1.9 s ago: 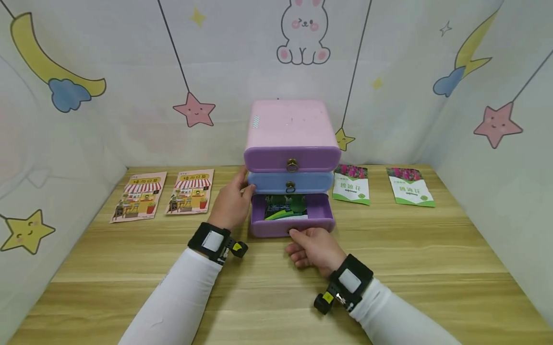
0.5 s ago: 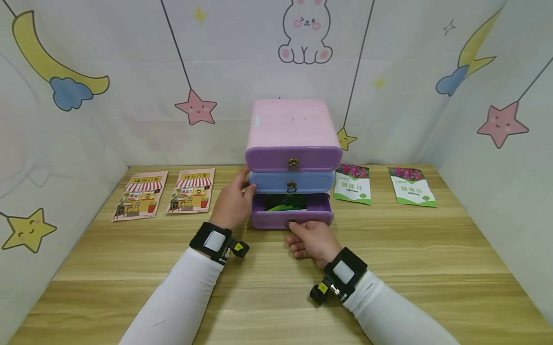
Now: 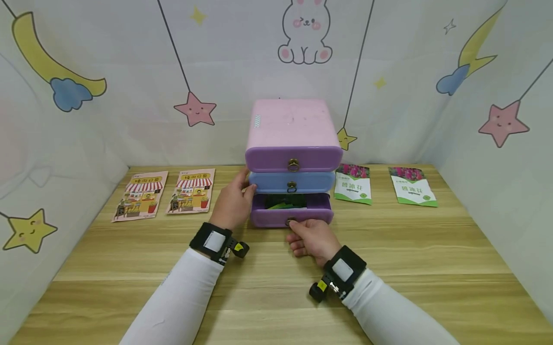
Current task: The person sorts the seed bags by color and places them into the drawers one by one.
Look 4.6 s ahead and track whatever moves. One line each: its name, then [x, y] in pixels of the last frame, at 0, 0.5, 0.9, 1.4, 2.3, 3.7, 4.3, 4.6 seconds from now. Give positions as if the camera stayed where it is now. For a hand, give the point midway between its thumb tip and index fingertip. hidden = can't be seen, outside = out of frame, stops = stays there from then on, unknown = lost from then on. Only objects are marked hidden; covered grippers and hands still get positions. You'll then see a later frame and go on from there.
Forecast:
purple bottom drawer: [292, 215] [292, 213] [292, 211] [292, 208] [291, 204] [292, 201] [293, 200] [287, 201]
right hand: [284, 226] [284, 225] [285, 223] [284, 219] [284, 213] [284, 208] [286, 207] [288, 201]

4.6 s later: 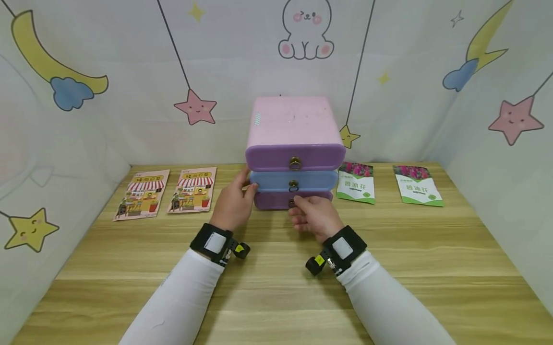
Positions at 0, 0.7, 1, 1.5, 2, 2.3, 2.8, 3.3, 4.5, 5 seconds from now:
left hand: [251, 172] [251, 171] [251, 168] [250, 160] [251, 150] stops

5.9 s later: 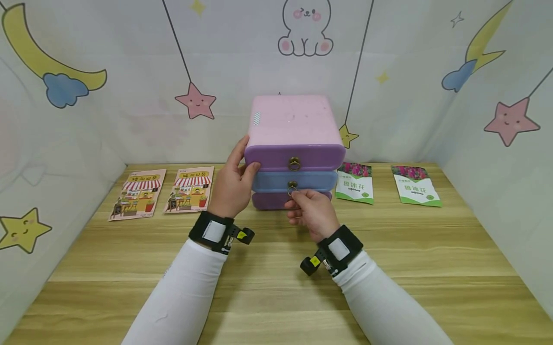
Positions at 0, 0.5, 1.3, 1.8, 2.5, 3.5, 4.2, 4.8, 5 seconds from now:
blue drawer: [293, 181] [293, 182] [295, 185] [294, 185] [294, 187] [295, 190] stops
right hand: [286, 194] [287, 195] [289, 197] [289, 200] [290, 202] [291, 207] [292, 211] [293, 214] [292, 216]

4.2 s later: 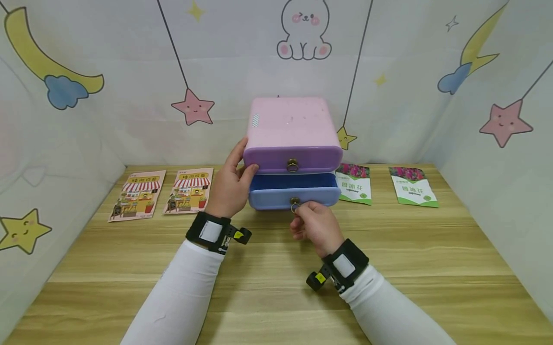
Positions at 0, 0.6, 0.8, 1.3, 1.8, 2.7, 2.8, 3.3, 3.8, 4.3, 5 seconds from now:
blue drawer: [294, 193] [294, 194] [294, 195] [294, 197] [295, 200] [295, 203] stops
right hand: [291, 211] [291, 214] [291, 216] [291, 220] [291, 225] [293, 233] [293, 234] [293, 236] [293, 240] [293, 242] [292, 252]

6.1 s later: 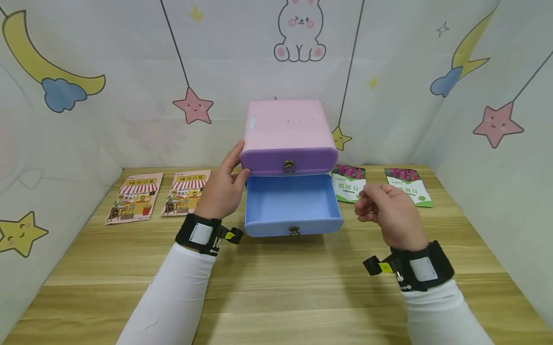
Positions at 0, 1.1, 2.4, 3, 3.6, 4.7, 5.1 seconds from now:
green and white flower seed bag: [348, 184] [348, 184] [348, 183] [347, 182] [348, 184] [352, 182] [356, 175]
left hand: [244, 155] [245, 153] [224, 168] [222, 171] stops
right hand: [355, 191] [350, 187] [343, 191] [345, 194] [348, 195] [357, 197] [359, 188]

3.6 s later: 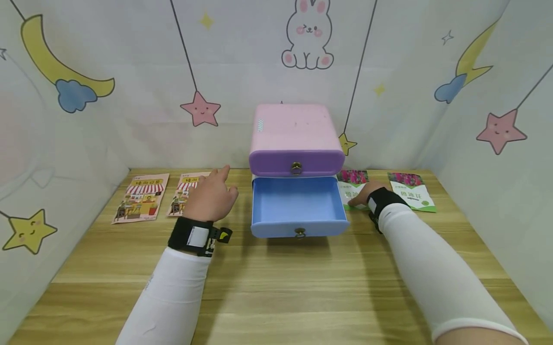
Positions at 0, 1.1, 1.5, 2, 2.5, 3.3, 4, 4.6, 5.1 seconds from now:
green and white flower seed bag: [353, 189] [356, 186] [361, 179] [373, 171] [384, 157] [397, 139] [362, 142] [327, 156] [306, 166]
left hand: [228, 176] [228, 177] [229, 177] [228, 176] [228, 171] [225, 159] [229, 153] [238, 153] [252, 156]
right hand: [351, 200] [360, 202] [363, 193] [372, 181] [384, 170] [394, 157] [363, 158] [333, 170] [316, 179]

